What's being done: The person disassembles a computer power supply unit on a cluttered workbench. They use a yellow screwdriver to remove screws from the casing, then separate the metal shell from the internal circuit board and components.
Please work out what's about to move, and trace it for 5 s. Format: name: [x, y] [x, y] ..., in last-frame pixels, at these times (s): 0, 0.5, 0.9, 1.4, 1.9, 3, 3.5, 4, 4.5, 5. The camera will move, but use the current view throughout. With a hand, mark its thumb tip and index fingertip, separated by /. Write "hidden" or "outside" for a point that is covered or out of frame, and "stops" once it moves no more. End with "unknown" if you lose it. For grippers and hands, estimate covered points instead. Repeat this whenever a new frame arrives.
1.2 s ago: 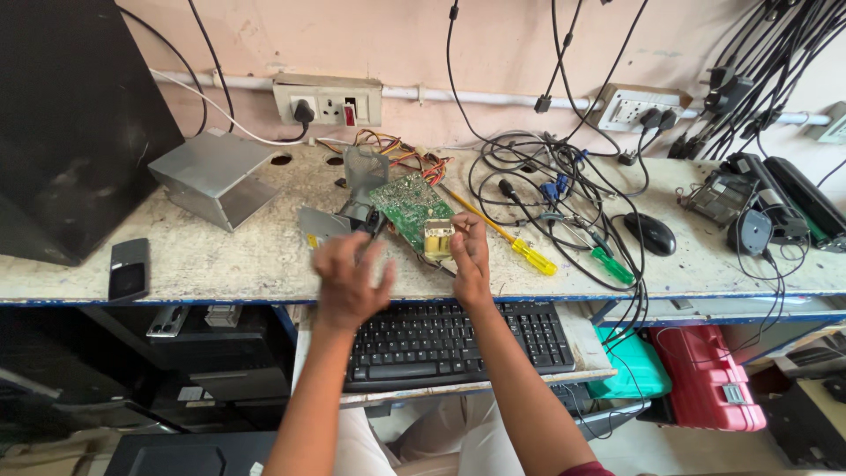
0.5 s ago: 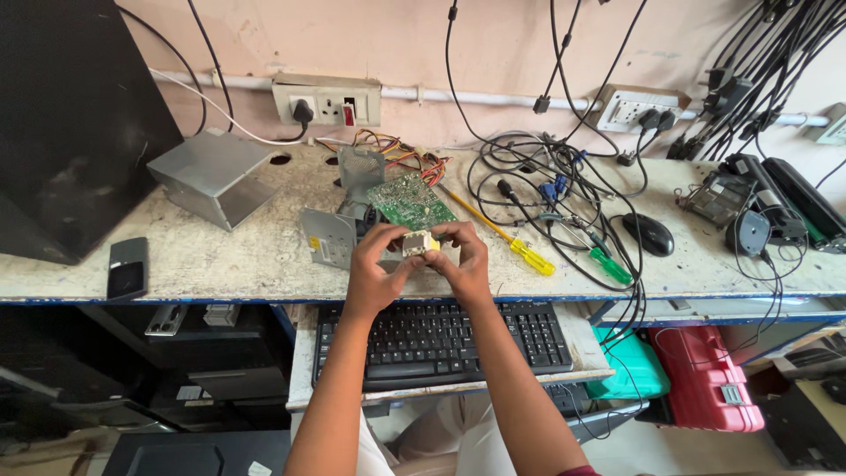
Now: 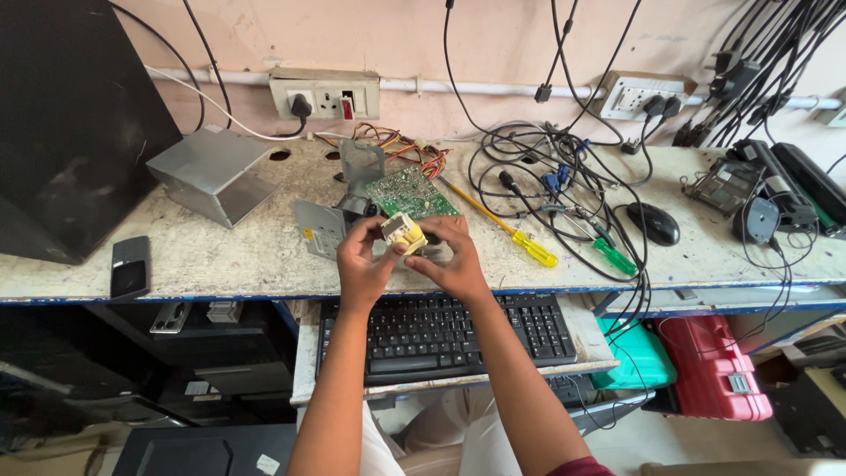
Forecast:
small yellow transformer: [403, 234] [402, 236] [419, 246] [411, 241] [410, 241] [405, 241] [404, 244] [410, 240] stops
left hand: [408, 246]/[392, 223] [413, 258]/[393, 228] [427, 267]/[412, 232] [405, 249]/[403, 232] [397, 251]/[399, 223] [397, 251]/[398, 217] [415, 252]/[400, 228] [411, 252]/[400, 220] [407, 251]/[401, 217] [404, 253]/[402, 221]

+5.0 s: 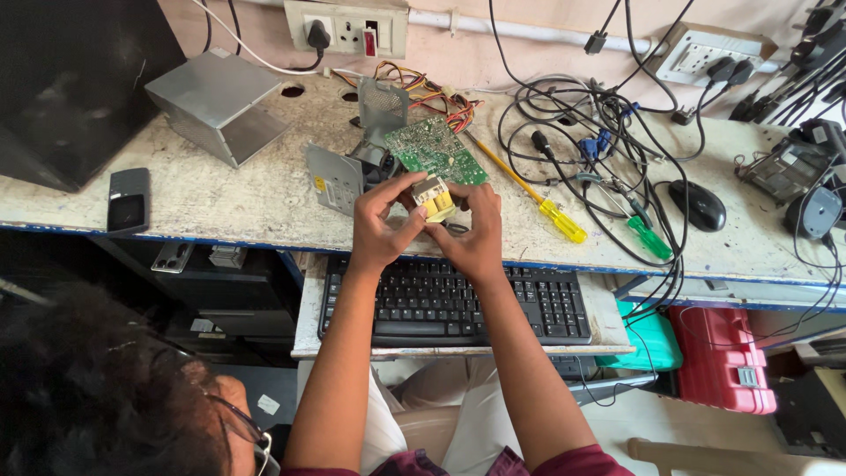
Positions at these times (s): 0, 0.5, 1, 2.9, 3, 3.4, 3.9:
small yellow transformer: [432, 198] [430, 199] [427, 200] [424, 202] [425, 202] [425, 198] [401, 235]
left hand: [422, 211]/[423, 175] [420, 213]/[421, 176] [423, 210]/[423, 175] [419, 209]/[415, 179] [420, 209]/[414, 178] [421, 204]/[415, 175] [389, 245]/[388, 217]

